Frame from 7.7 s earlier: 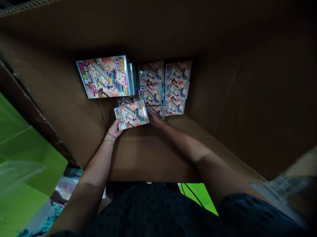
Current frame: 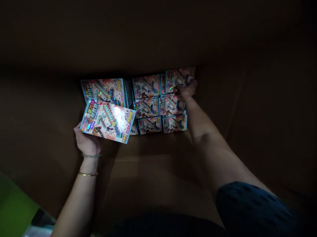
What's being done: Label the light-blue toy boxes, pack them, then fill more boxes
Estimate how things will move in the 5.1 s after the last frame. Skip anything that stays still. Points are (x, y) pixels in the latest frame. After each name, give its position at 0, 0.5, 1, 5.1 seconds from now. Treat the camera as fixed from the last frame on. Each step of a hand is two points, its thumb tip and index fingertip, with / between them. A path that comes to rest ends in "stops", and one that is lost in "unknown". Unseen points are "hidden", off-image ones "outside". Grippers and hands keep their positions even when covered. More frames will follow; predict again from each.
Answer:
light-blue toy box: (108, 121) (122, 141) (122, 132) (122, 132)
left hand: (76, 127)/(85, 122) (101, 140)/(105, 139) (102, 136)/(106, 132) (104, 186)/(107, 170)

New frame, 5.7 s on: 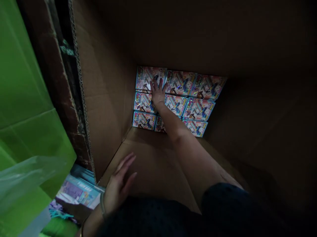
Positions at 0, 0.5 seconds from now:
light-blue toy box: (151, 79) (143, 112)
left hand: (133, 172)/(136, 155) (133, 181)/(138, 169)

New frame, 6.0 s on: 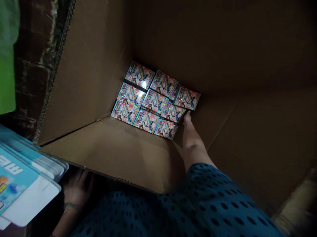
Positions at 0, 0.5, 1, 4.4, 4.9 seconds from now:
left hand: (90, 176)/(90, 169) (89, 176)/(91, 168) (92, 169)/(91, 159) (177, 207)/(168, 183) (168, 197)/(166, 186)

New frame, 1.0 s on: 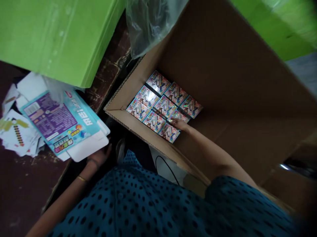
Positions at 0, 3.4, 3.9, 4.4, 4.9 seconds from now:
left hand: (110, 144)/(109, 138) (177, 176)/(172, 162) (170, 172)/(169, 165) (178, 179)/(181, 166) (47, 211)/(34, 205)

